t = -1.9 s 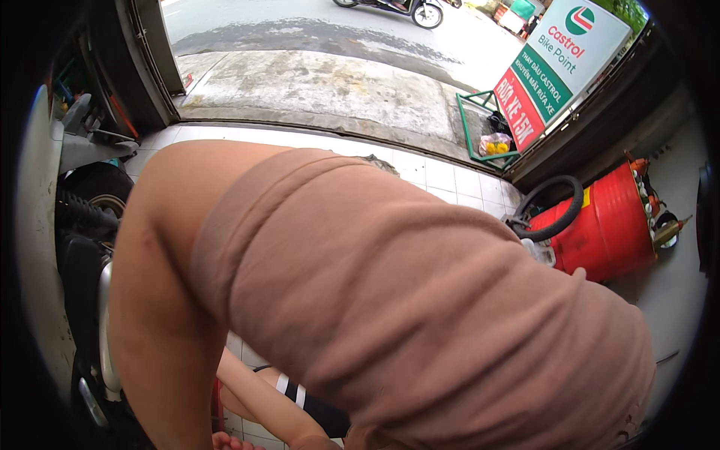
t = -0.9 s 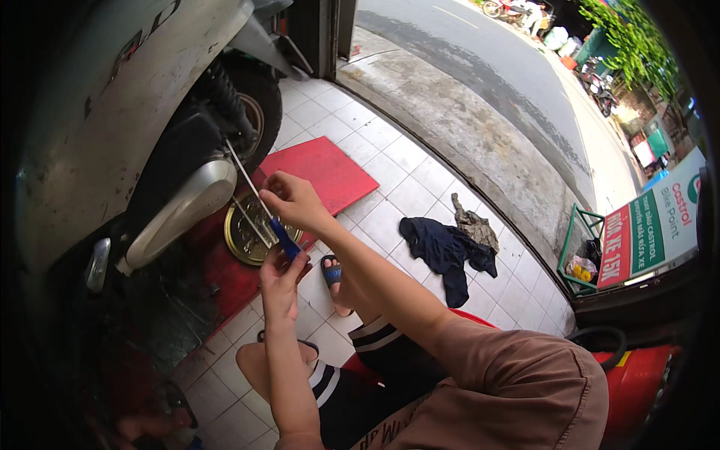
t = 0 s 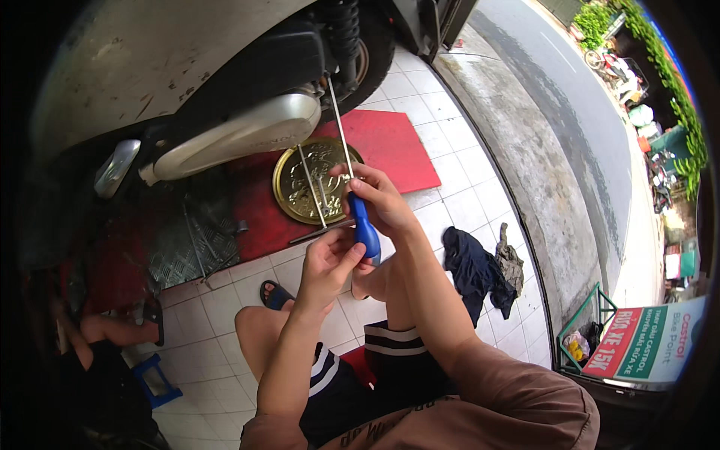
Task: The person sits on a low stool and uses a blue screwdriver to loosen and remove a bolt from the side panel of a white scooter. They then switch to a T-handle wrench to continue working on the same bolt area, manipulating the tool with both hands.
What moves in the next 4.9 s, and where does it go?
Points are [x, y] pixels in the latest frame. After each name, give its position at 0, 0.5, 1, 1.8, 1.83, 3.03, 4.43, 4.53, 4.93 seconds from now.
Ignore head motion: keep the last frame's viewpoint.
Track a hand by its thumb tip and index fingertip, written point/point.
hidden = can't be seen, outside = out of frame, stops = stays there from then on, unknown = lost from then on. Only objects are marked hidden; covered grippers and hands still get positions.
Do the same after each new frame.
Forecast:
blue-handled screwdriver: [357, 205] [356, 198] [354, 202] [356, 202] [356, 203] [362, 202] [330, 241] [327, 247] [310, 246]
left hand: [362, 242]/[363, 233] [356, 241]/[361, 230] [372, 249]/[365, 234] [372, 243]/[370, 226] [375, 244]/[371, 226] [373, 237]/[377, 221] [351, 281]/[339, 274] [348, 289]/[340, 285] [340, 276]/[324, 282]
right hand: [349, 178]/[335, 166] [319, 83]/[323, 70] [326, 79]/[332, 73] [330, 77]/[336, 76] [331, 77]/[337, 75] [326, 79]/[337, 71] [314, 174]/[324, 171] [312, 179]/[319, 175] [313, 192]/[318, 191]

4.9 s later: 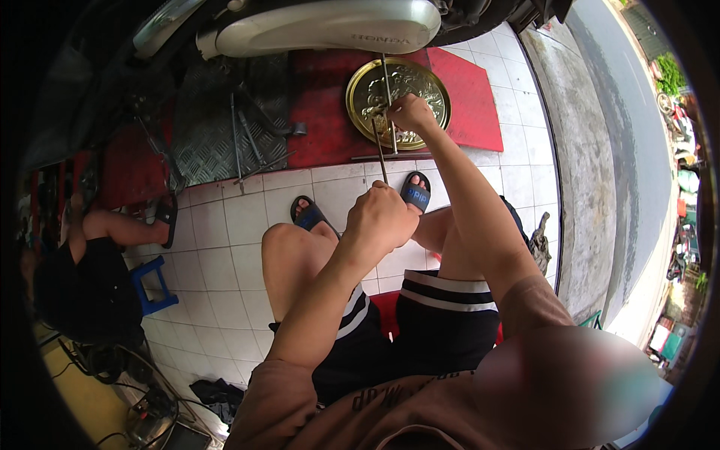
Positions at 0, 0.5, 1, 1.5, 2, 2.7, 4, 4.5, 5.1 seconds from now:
blue-handled screwdriver: [382, 166] [428, 158] [480, 117] [490, 107] [496, 96] [524, 80] [540, 54] [536, 55] [539, 60]
left hand: [409, 209]/[384, 211] [428, 182]/[419, 157] [485, 176]/[475, 114] [503, 180]/[468, 111] [520, 185]/[478, 108] [541, 182]/[491, 186] [554, 134]/[533, 153] [551, 142]/[521, 165] [572, 149]/[535, 143]
right hand: [387, 113]/[391, 115] [430, 87]/[425, 110] [488, 24]/[480, 53] [484, 9]/outside outside [556, 105]/[506, 96] [549, 63]/[494, 30] [537, 52]/[501, 53] [546, 65]/[501, 44]

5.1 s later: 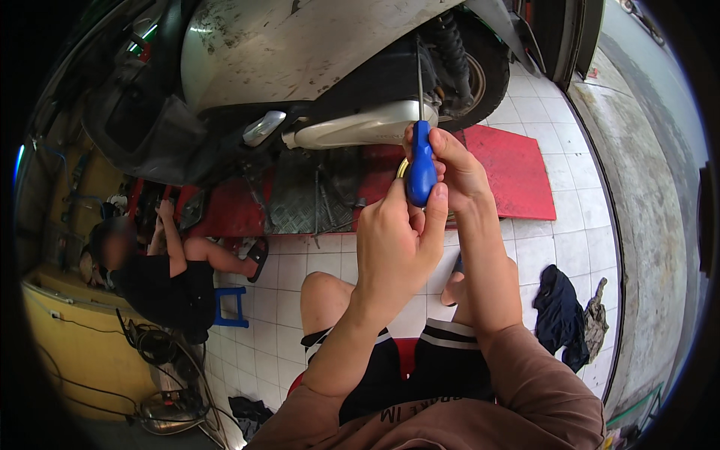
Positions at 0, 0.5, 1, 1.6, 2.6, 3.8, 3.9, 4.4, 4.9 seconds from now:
left hand: [436, 184]/[433, 190] [427, 185]/[431, 205] [408, 185]/[441, 210] [411, 180]/[442, 206] [423, 191]/[439, 211] [432, 185]/[425, 200] [435, 184]/[425, 201] [439, 185]/[427, 203] [444, 193]/[426, 204]

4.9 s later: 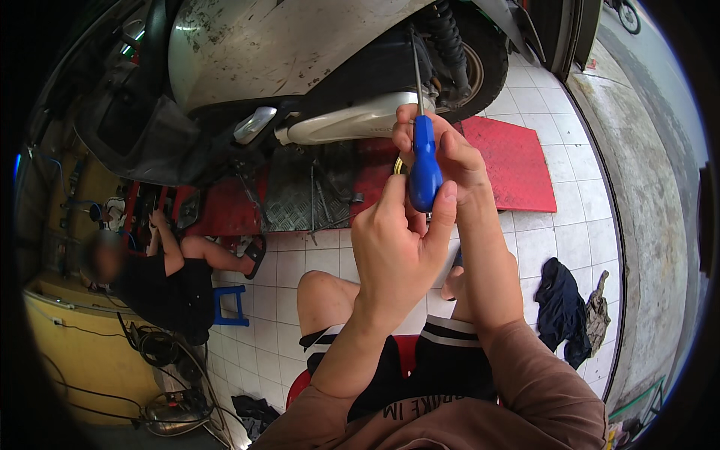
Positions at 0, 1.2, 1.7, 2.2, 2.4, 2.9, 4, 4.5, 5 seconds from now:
blue-handled screwdriver: [423, 129] [434, 129] [429, 130] [424, 134] [420, 136] [422, 148] [364, 241] [353, 197] [342, 195]
left hand: [443, 188]/[425, 200] [461, 199]/[426, 173] [454, 192]/[421, 176] [454, 187]/[423, 188] [447, 191]/[418, 156] [454, 218]/[414, 177] [440, 279]/[433, 268] [352, 181]/[358, 195] [331, 178]/[339, 190]
right hand: [448, 131]/[406, 119] [458, 124]/[414, 123] [449, 132]/[414, 137] [440, 138]/[403, 139] [432, 130]/[408, 142] [437, 46]/[440, 36] [470, 155]/[469, 156] [444, 185]/[445, 187] [428, 194]/[428, 187]

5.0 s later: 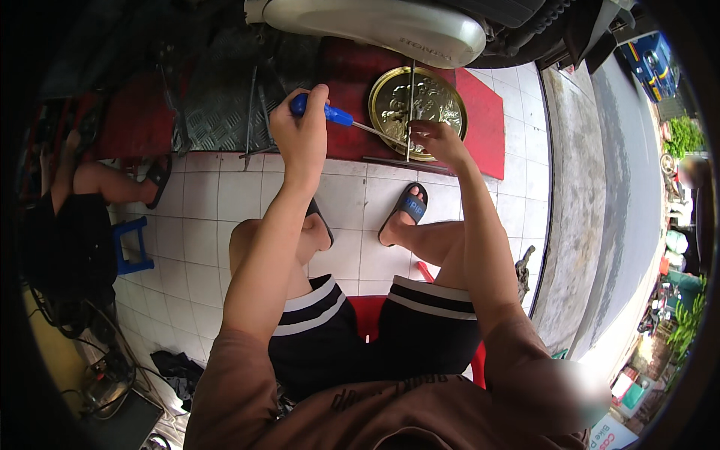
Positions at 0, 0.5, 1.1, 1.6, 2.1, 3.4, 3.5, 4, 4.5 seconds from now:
blue-handled screwdriver: [344, 119] [407, 146] [427, 131] [433, 120] stops
steel T-handle wrench: [409, 112] [409, 112] [416, 106] [412, 104] [405, 99] [346, 59] [342, 57] [348, 72] [324, 93]
left hand: [320, 87]/[324, 107] [420, 157]/[417, 133] [413, 168]/[416, 161] [419, 160]/[420, 162] [432, 195]/[425, 195] [337, 211]/[333, 219] [328, 210]/[324, 214] [329, 201]/[318, 201] [323, 188]/[302, 189]
right hand: [411, 135]/[409, 125] [424, 115]/[411, 127] [446, 117]/[449, 119] [444, 113]/[442, 118] [405, 122]/[411, 137] [326, 61]/[321, 92] [326, 60]/[319, 90] [341, 72]/[318, 115] [305, 117]/[290, 151]

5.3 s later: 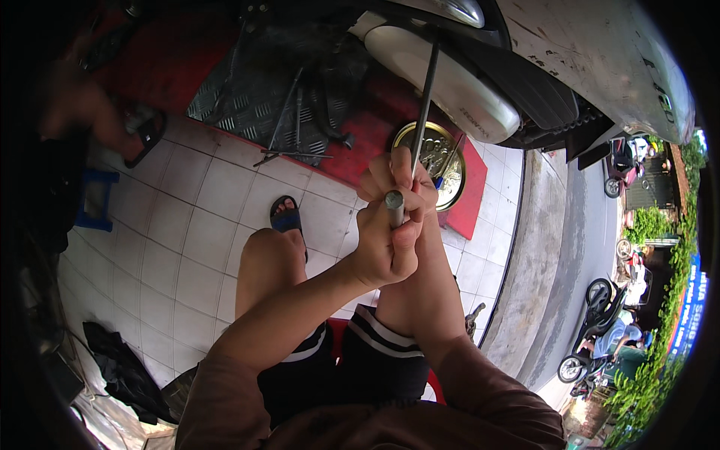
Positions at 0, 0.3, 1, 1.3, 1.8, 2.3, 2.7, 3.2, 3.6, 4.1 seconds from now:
steel T-handle wrench: [421, 126] [384, 126] [382, 128] [379, 132] [375, 138] [381, 139] [376, 131] [376, 130] [375, 131] [381, 134]
left hand: [405, 227]/[411, 215] [333, 187]/[356, 171] [374, 247]/[381, 220] [337, 241]/[315, 193] [376, 256]/[369, 206] [374, 264]/[363, 205] [324, 217]/[292, 174] [353, 221]/[363, 219] [348, 244]/[339, 200] [371, 265]/[361, 209]
right hand: [426, 185]/[396, 187] [370, 164]/[345, 165] [365, 158]/[345, 163] [371, 155]/[350, 162] [376, 147]/[354, 157] [382, 140]/[362, 151] [374, 136]/[355, 148] [366, 185]/[343, 184] [372, 171]/[350, 177] [380, 157]/[358, 163]

